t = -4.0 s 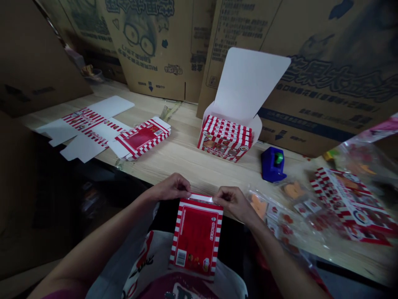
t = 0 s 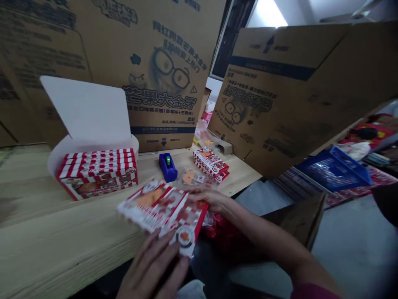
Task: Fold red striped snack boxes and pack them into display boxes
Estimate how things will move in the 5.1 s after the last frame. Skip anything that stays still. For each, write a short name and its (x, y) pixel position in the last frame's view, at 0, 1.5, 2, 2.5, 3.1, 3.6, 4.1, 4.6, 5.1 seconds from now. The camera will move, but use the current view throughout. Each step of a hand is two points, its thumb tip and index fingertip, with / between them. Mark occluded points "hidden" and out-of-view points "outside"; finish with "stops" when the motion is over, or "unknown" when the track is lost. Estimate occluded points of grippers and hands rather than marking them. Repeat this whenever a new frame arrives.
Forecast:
red striped snack box: (165, 211) (223, 156) (156, 194) hidden hidden hidden hidden hidden hidden
stack of red striped snack boxes: (210, 164) (224, 157) (158, 187) (90, 227) (53, 241) (51, 246) (48, 149) (98, 131) (88, 146)
right hand: (190, 199)/(181, 193) (238, 155)/(231, 160) (179, 192)/(179, 173) (120, 252)/(114, 210) (91, 259)/(71, 202) (91, 252)/(75, 214) (99, 160)/(82, 116) (110, 126)/(96, 114) (101, 139)/(82, 129)

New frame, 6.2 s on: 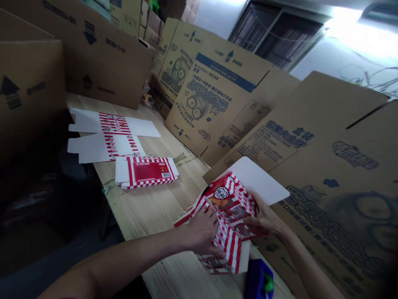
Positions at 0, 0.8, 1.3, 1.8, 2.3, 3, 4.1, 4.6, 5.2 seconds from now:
stack of red striped snack boxes: (235, 204) (235, 207) (237, 210) (233, 208) (242, 214) (242, 211) (237, 212) (235, 211) (234, 211)
left hand: (228, 257)/(219, 224) (238, 191)/(224, 185) (236, 265)/(233, 232) (233, 236)/(221, 206) (230, 198)/(228, 185) (231, 201)/(229, 190) (232, 192)/(227, 180) (224, 199)/(221, 186) (222, 196)/(222, 189)
right hand: (245, 219)/(245, 191) (244, 222)/(245, 190) (244, 223)/(246, 190) (245, 225)/(244, 190) (246, 212)/(243, 190) (250, 197)/(243, 186) (231, 210)/(233, 193) (232, 211)/(227, 196) unknown

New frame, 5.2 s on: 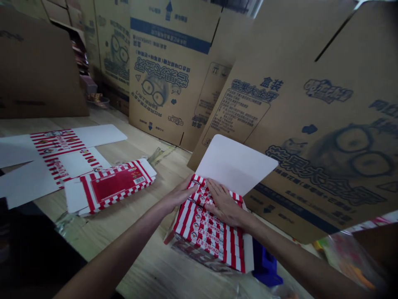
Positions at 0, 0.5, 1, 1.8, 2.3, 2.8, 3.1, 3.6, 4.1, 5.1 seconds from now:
stack of red striped snack boxes: (215, 196) (218, 197) (223, 202) (217, 203) (212, 203) (212, 203) hidden hidden hidden hidden
red striped display box with lid: (210, 233) (210, 233) (210, 233) (210, 233) (213, 233) (194, 230) (194, 234) (195, 235) (191, 235) (197, 239)
left hand: (200, 185)/(201, 176) (213, 194)/(207, 176) (234, 239)/(232, 201) (217, 226)/(209, 193) (194, 182)/(200, 182) unknown

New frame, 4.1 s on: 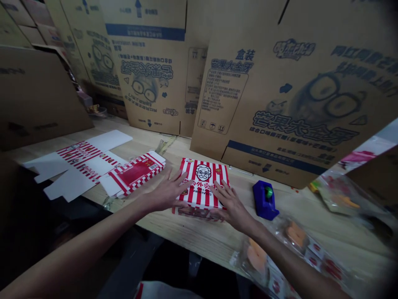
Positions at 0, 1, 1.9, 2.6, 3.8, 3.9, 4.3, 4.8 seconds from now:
red striped display box with lid: (201, 189) (205, 190) (202, 174) (200, 176) (202, 177) (201, 177) (199, 176) (196, 177)
left hand: (188, 203)/(193, 181) (194, 216)/(204, 195) (193, 187)/(197, 180) (193, 184)/(197, 179) (194, 185)/(198, 179) (193, 184)/(197, 179) (193, 184)/(197, 179) (201, 187)/(197, 179)
right hand: (211, 210)/(209, 187) (218, 215)/(210, 198) (216, 192)/(209, 183) (266, 207)/(271, 206) (266, 200)/(261, 206) (259, 194)/(257, 200) (197, 190)/(201, 190) (202, 182)/(205, 181)

